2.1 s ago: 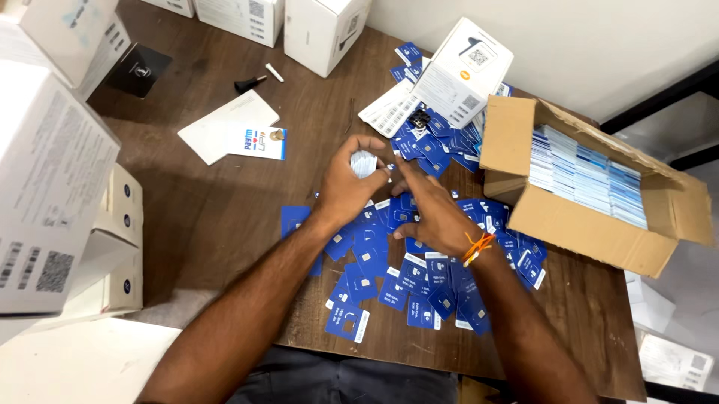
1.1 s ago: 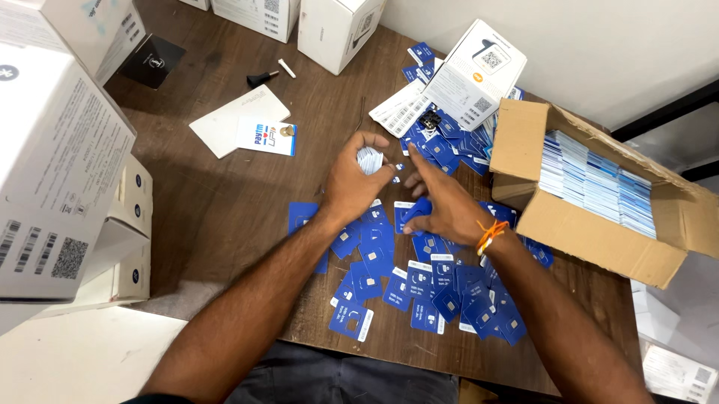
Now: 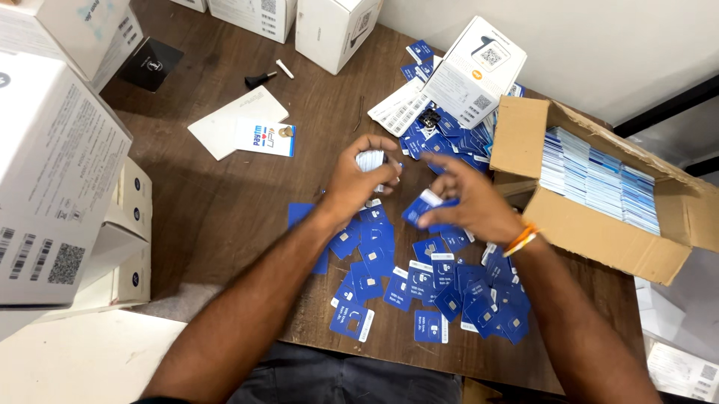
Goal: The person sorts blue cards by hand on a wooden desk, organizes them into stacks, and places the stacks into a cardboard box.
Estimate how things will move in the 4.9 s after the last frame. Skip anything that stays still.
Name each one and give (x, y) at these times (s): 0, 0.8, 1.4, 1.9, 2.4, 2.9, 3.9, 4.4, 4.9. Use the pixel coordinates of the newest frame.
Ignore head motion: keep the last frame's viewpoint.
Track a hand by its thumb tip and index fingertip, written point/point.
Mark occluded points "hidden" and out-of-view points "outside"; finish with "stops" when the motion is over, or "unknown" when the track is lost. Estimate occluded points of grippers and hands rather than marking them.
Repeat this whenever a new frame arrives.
stack of blue cards: (371, 163) (393, 186) (390, 185) (390, 188) (390, 191) (395, 196) (404, 199) (406, 196) (399, 199)
blue card: (425, 209) (405, 184) hidden hidden hidden hidden hidden hidden hidden
left hand: (399, 168)/(397, 148) (399, 166)/(420, 148) (401, 173)/(412, 156) (402, 179)/(414, 161) (403, 184)/(416, 164) (410, 183)/(423, 169) (419, 179)/(432, 168) (417, 201)/(433, 167) (416, 186)/(424, 175)
right hand: (419, 225)/(419, 156) (441, 204)/(504, 141) (448, 250)/(470, 182) (453, 261)/(463, 210) (451, 265)/(463, 225) (452, 245)/(456, 223) (397, 238)/(454, 142) (407, 241)/(487, 159) (426, 337)/(457, 242)

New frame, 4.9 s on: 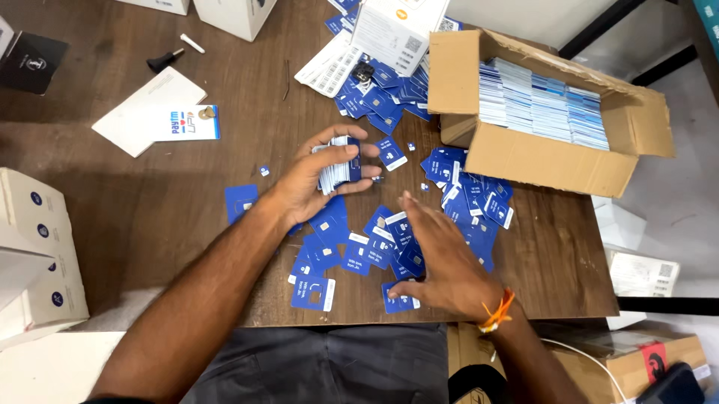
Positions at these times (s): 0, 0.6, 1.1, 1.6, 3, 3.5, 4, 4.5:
stack of blue cards: (339, 164) (340, 171) (341, 174) (347, 182) (356, 167) (349, 155) (345, 162) (346, 171)
left hand: (351, 147)/(362, 135) (357, 157)/(368, 142) (360, 161)/(371, 148) (360, 148)/(374, 155) (364, 177)/(375, 126) (355, 158)/(365, 119) (360, 162)/(365, 118) (357, 156)/(370, 124)
right hand: (392, 296)/(407, 197) (413, 260)/(397, 193) (417, 233)/(405, 171) (365, 185)/(366, 112) (408, 129)/(405, 119) (344, 179)/(376, 104) (332, 194)/(366, 112) (338, 199)/(365, 113)

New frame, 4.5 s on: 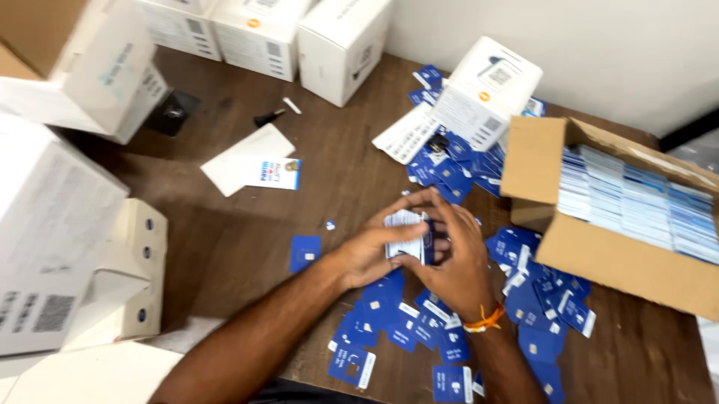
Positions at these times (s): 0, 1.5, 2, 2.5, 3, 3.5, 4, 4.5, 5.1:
stack of blue cards: (409, 237) (435, 238) (580, 173) (612, 128) (590, 146) (577, 158) (573, 158) (555, 161) (592, 151)
left hand: (422, 226)/(438, 194) (449, 260)/(432, 202) (571, 200)/(590, 141) (586, 148)/(628, 100) (571, 157)/(599, 125) (553, 161)/(579, 142) (559, 164)/(575, 142) (557, 145)/(563, 137) (432, 223)/(427, 199)
right hand: (397, 261)/(435, 187) (417, 241)/(494, 189) (636, 230)/(620, 211) (616, 177)/(644, 113) (608, 183)/(624, 131) (615, 176)/(612, 146) (609, 181)/(593, 157) (611, 180)/(600, 149) (630, 171)/(623, 148)

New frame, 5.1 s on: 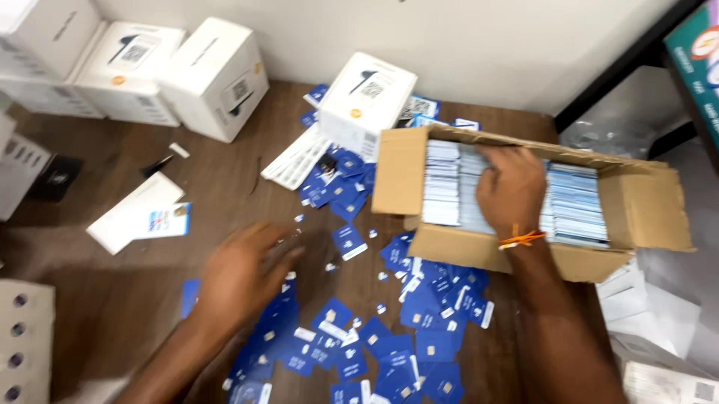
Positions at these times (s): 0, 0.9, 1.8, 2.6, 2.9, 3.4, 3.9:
pile of loose blue cards: (365, 337) (358, 254) (335, 266) (329, 258) (326, 251) (315, 270) (317, 280)
left hand: (295, 255)/(291, 231) (309, 319)/(279, 262) (325, 280)/(325, 235) (280, 302)/(253, 246) (275, 281)/(266, 242) (302, 312)/(276, 234) (317, 301)/(316, 243)
right hand: (490, 169)/(479, 148) (335, 314)/(398, 269) (337, 327)/(385, 272) (272, 305)/(282, 247) (283, 287)/(289, 247) (332, 282)/(320, 224) (359, 259)/(342, 225)

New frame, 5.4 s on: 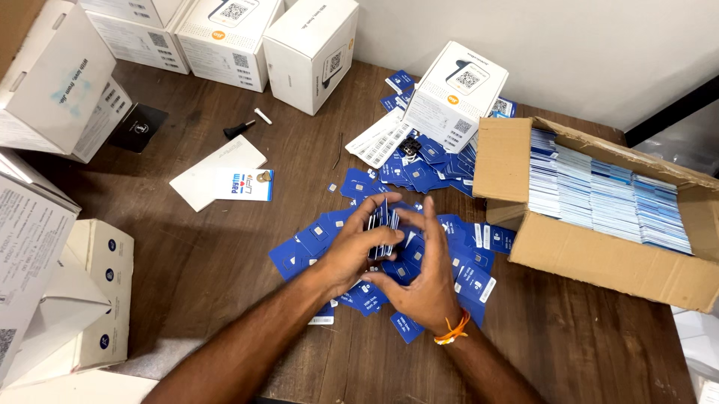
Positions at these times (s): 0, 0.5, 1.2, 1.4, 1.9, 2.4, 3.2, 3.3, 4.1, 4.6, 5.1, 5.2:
second stack of blue cards: (382, 230) (380, 246) (379, 248) (376, 240) (343, 226) (363, 222) (359, 210) (363, 212) (384, 235) (379, 227) (374, 232) (375, 232)
small bunch of blue cards: hidden hidden hidden hidden (431, 238) (428, 245) (419, 227) (410, 224) hidden hidden hidden hidden
left hand: (395, 236)/(396, 203) (385, 222)/(411, 232) (399, 230)/(407, 250) (395, 225)/(407, 215) (349, 205)/(362, 186) (375, 221)/(388, 203) (383, 206)/(381, 197) (386, 205)/(386, 198) (385, 222)/(402, 189) (362, 184)/(398, 186) (377, 196)/(396, 183) (377, 197)/(394, 187)
right hand: (365, 276)/(432, 198) (361, 272)/(428, 193) (363, 280)/(430, 199) (365, 281)/(434, 200) (417, 253)/(456, 186) (426, 280)/(437, 232) (413, 217)/(417, 203) (406, 214)/(411, 201) (408, 203)/(401, 200) (410, 216)/(399, 209) (365, 271)/(407, 182) (364, 262)/(407, 176)

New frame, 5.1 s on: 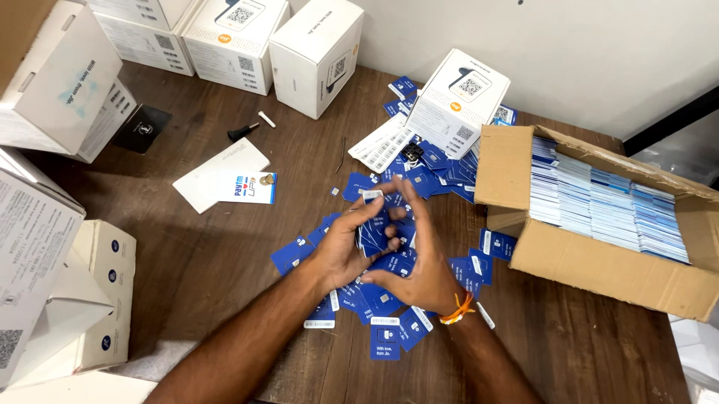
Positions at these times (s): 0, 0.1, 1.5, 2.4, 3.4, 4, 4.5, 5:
second stack of blue cards: (374, 233) (376, 234) (372, 232) (364, 225) (372, 230) (378, 235) (377, 230) (366, 213)
left hand: (378, 198)/(397, 185) (378, 199)/(394, 189) (371, 191)/(390, 197) (353, 181)/(372, 188) (366, 196)/(387, 195) (377, 202)/(398, 197) (376, 211)/(395, 191) (375, 208)/(374, 186)
right hand: (365, 272)/(408, 185) (364, 264)/(408, 178) (360, 255)/(380, 237) (372, 242)/(378, 241) (385, 237)/(386, 226) (375, 251)/(397, 196) (380, 237)/(417, 186) (381, 224)/(385, 208)

